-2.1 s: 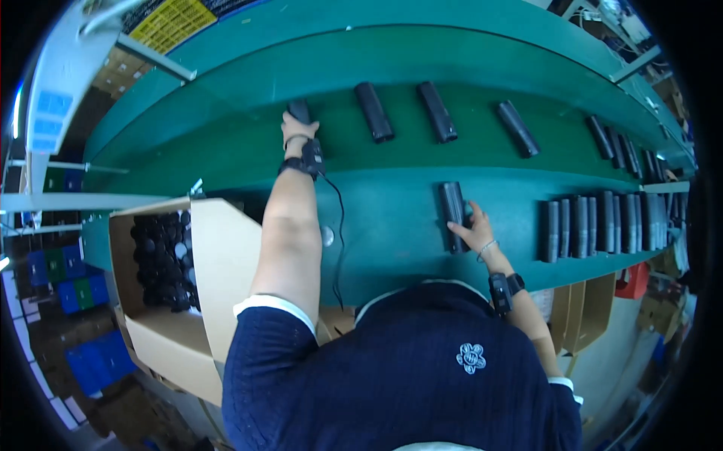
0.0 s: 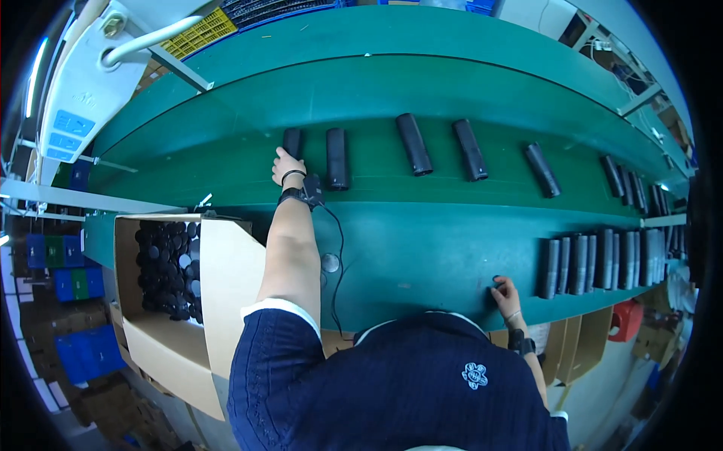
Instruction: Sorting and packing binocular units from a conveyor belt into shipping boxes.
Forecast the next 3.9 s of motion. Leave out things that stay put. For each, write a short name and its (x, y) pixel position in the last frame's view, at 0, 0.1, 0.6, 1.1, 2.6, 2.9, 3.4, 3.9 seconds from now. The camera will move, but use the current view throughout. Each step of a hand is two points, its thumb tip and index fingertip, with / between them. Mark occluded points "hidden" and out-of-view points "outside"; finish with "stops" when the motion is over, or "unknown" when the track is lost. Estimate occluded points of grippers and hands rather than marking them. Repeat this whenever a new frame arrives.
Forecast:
newspaper sheet: (539, 337) (539, 337) (539, 337) (539, 337) (520, 319) (547, 341) (546, 393) outside
left hand: (303, 156)/(281, 149) (311, 153)/(292, 148) (368, 167)/(347, 139) (470, 297)/(472, 292) (520, 289)/(518, 277) (538, 322)/(538, 320) (532, 398)/(533, 398) (534, 401)/(533, 400)
right hand: (492, 290)/(495, 281) (491, 293)/(497, 281) (487, 295)/(498, 282) (483, 310)/(487, 297) (497, 362)/(498, 360) (516, 354)/(515, 352) (518, 409)/(516, 401) outside

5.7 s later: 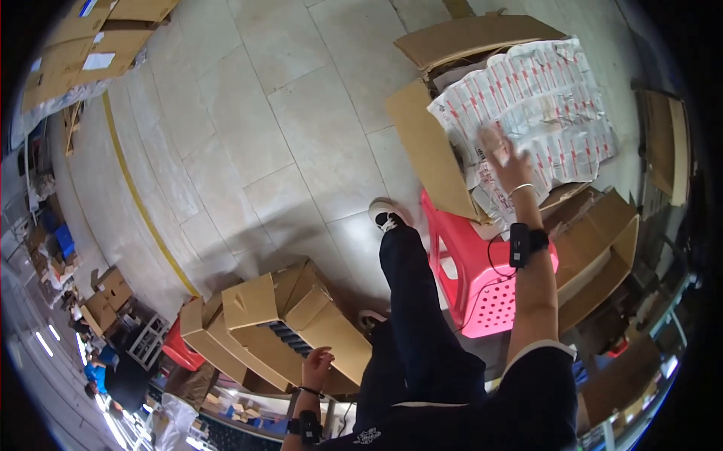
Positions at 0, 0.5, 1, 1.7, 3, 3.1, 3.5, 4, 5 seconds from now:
newspaper sheet: (525, 122) (536, 149) (536, 149) hidden hidden hidden hidden hidden hidden
bunch of black tubes: (318, 341) (318, 341) (318, 341) (340, 322) (339, 331) (339, 330) (337, 336) stops
left hand: (329, 354)/(329, 348) (362, 360)/(363, 354) (343, 380)/(344, 377) (358, 342)/(361, 350) (347, 348)/(349, 339) (346, 348)/(350, 337) (341, 351)/(346, 339) stops
right hand: (489, 154)/(505, 135) (454, 208)/(456, 196) (330, 367)/(326, 359) (314, 289)/(304, 281) (325, 320)/(314, 306) (323, 320)/(317, 305) (324, 328)/(327, 320) (326, 331)/(330, 327) (330, 328)/(337, 326)

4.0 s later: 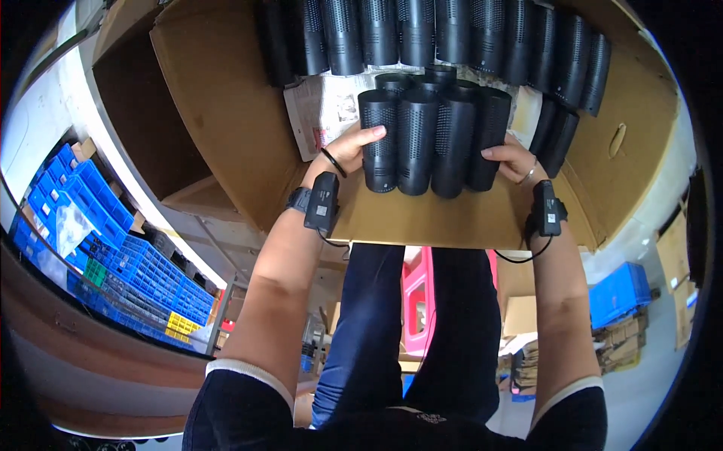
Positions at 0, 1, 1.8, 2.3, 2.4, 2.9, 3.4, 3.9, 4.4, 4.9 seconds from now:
bunch of black tubes: (433, 135) (425, 143) (428, 151) (430, 149) (429, 149) (429, 147) (419, 146) (422, 142) (404, 140) (414, 151)
left hand: (384, 128)/(398, 119) (368, 134)/(392, 127) (388, 135)/(411, 124) (388, 129)/(412, 128) (387, 131)/(413, 129) (377, 123)/(407, 123) (376, 126)/(396, 129) (379, 132)/(402, 127) (355, 118)/(383, 118) (355, 130)/(394, 121)
right hand: (487, 153)/(468, 129) (487, 162)/(461, 144) (490, 148)/(457, 131) (478, 146)/(451, 129) (480, 147)/(451, 129) (478, 150)/(448, 130) (480, 145)/(445, 121) (475, 154)/(446, 127) (466, 131)/(436, 111) (484, 146)/(444, 126)

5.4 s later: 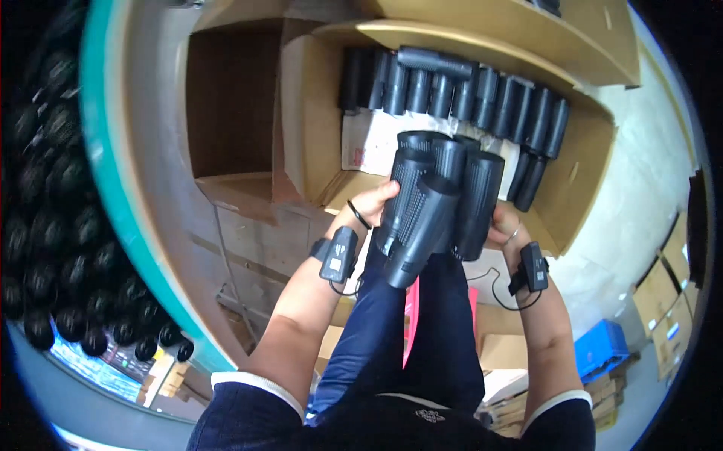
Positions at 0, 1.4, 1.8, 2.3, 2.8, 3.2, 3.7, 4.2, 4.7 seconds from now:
bunch of black tubes: (437, 203) (204, 411) (202, 390) (210, 383) (208, 381) (211, 373) (198, 390) stops
black cylindrical tube: hidden hidden hidden hidden hidden (230, 393) (222, 404) (224, 411) (215, 410)
left hand: (389, 184)/(420, 184) (196, 409)/(201, 391) (203, 385)/(208, 373) (220, 383)/(223, 370) (223, 384)/(226, 372) (220, 387)/(225, 375) (229, 406)/(215, 396) (223, 416)/(214, 406) (213, 408)/(210, 403)
right hand: (495, 210)/(463, 201) (185, 401)/(196, 391) (177, 390)/(189, 370) (185, 388)/(188, 354) (192, 387)/(188, 360) (200, 354)/(173, 332) (178, 376)/(177, 370) (214, 410)/(216, 405) (208, 405)/(210, 401)

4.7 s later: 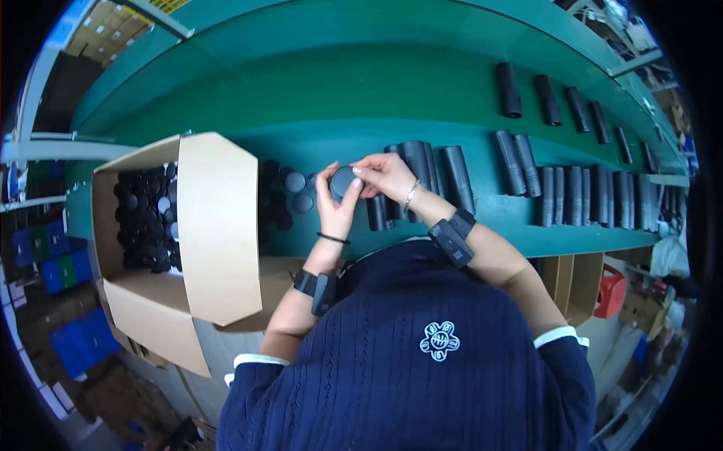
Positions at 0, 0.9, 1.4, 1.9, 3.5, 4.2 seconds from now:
black cylindrical tube: (345, 184) (351, 202) (361, 219) (344, 202) (475, 79) (475, 79)
black cylindrical tube: (376, 211) (376, 211) (376, 211) (376, 211) (359, 188) (376, 206)
left hand: (364, 186)/(340, 168) (372, 215)/(358, 182) (376, 230)/(372, 201) (343, 202)/(342, 184) (350, 200)/(332, 169) (392, 213)/(377, 185)
right hand: (358, 171)/(353, 170) (495, 157)/(500, 145) (456, 155)/(452, 153) (362, 180)/(359, 182) (431, 101)/(431, 89) (389, 192)/(379, 187)

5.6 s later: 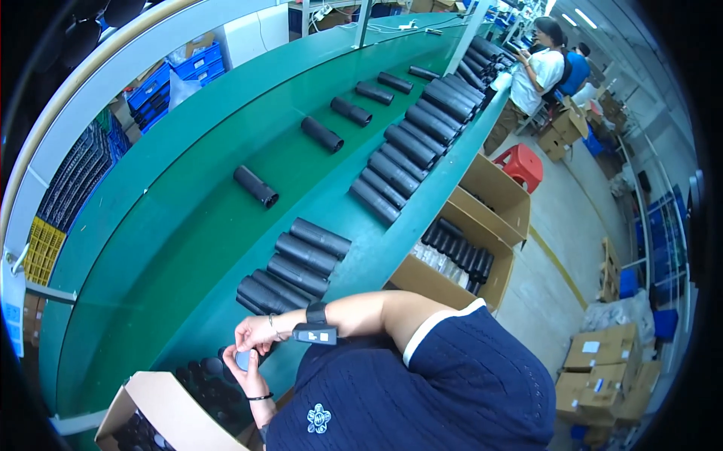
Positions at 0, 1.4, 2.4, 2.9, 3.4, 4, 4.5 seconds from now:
black cylindrical tube: (249, 357) (231, 326) (191, 271) stops
black cylindrical tube: (255, 306) (255, 306) (246, 332) (253, 338) (254, 335) (243, 347) (253, 334)
left hand: (251, 352)/(235, 346) (250, 331)/(222, 301) (260, 333)/(228, 329) (259, 341)/(238, 330) (269, 340)/(236, 329) (255, 350)/(227, 340) (260, 342)/(235, 329)
right hand: (240, 350)/(242, 349) (278, 313)/(247, 290) (249, 323)/(234, 316) (252, 337)/(239, 331) (259, 345)/(240, 328) (269, 349)/(235, 321) (248, 326)/(220, 317)

